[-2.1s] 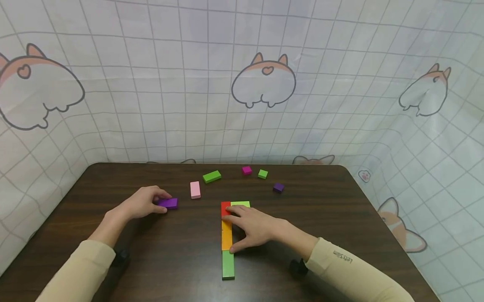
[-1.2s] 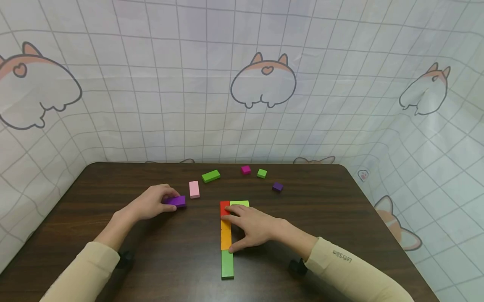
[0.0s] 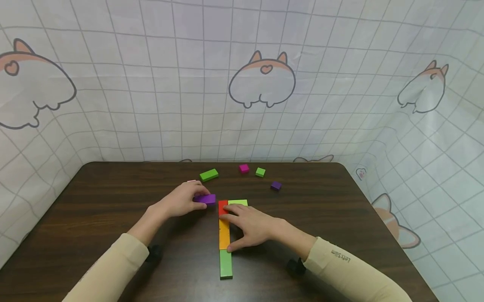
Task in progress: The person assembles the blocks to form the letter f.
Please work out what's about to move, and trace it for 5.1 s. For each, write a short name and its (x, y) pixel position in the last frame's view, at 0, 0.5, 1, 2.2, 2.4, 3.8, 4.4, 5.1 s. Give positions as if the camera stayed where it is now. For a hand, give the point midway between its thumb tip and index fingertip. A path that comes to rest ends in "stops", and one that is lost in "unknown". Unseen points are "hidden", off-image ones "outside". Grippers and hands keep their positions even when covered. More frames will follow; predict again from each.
light pink block: (193, 190) (193, 190) (193, 190) (193, 190) (193, 190) (192, 190) (193, 188) (209, 187)
left hand: (208, 200) (212, 203) (214, 206) (200, 187) (197, 186) (194, 188) (195, 187) (211, 186)

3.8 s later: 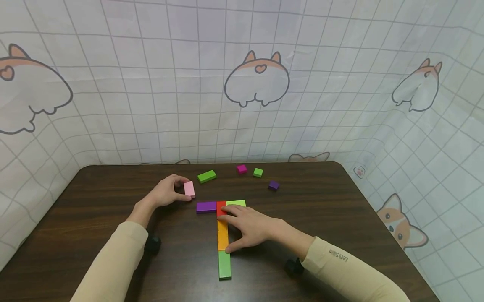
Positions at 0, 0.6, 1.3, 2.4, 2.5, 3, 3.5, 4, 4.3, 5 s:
light pink block: (189, 190) (190, 188) (206, 187) (220, 189) stops
left hand: (192, 188) (193, 186) (208, 185) (222, 188) (222, 188) (222, 190) (222, 191) (220, 187) (212, 180) (204, 175)

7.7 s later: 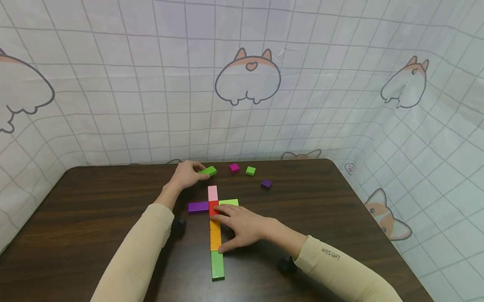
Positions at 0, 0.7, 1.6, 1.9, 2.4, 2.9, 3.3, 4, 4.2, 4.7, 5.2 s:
long green block: (208, 172) (220, 173) (223, 175) (223, 179) stops
left hand: (207, 172) (220, 173) (222, 175) (221, 178) (221, 180) (218, 179) (216, 181) (215, 190) stops

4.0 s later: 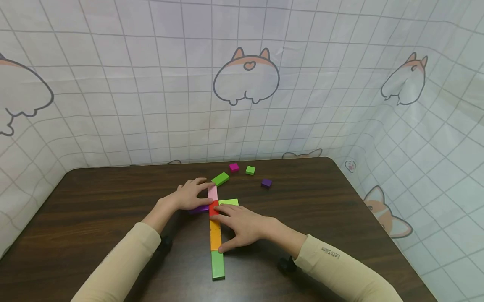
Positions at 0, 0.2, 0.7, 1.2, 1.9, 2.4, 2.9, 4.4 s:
left hand: (214, 191) (214, 191) (215, 193) (215, 193) (220, 201) (222, 214) stops

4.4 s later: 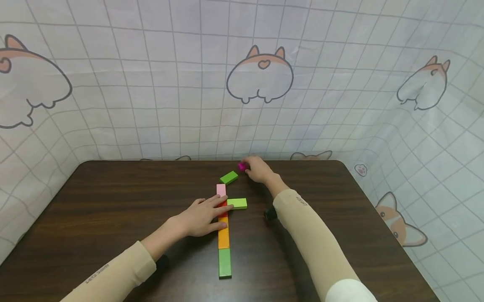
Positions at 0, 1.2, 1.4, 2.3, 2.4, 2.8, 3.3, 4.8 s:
right hand: (243, 165) (244, 165) (243, 166) (241, 169) (241, 170) (242, 170) (252, 165) (258, 168)

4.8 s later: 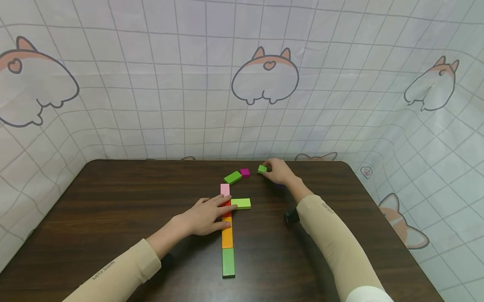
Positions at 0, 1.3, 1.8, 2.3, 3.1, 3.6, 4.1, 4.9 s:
right hand: (262, 169) (255, 171) (255, 173) (256, 172) (271, 174) (276, 181) (277, 182) (271, 177)

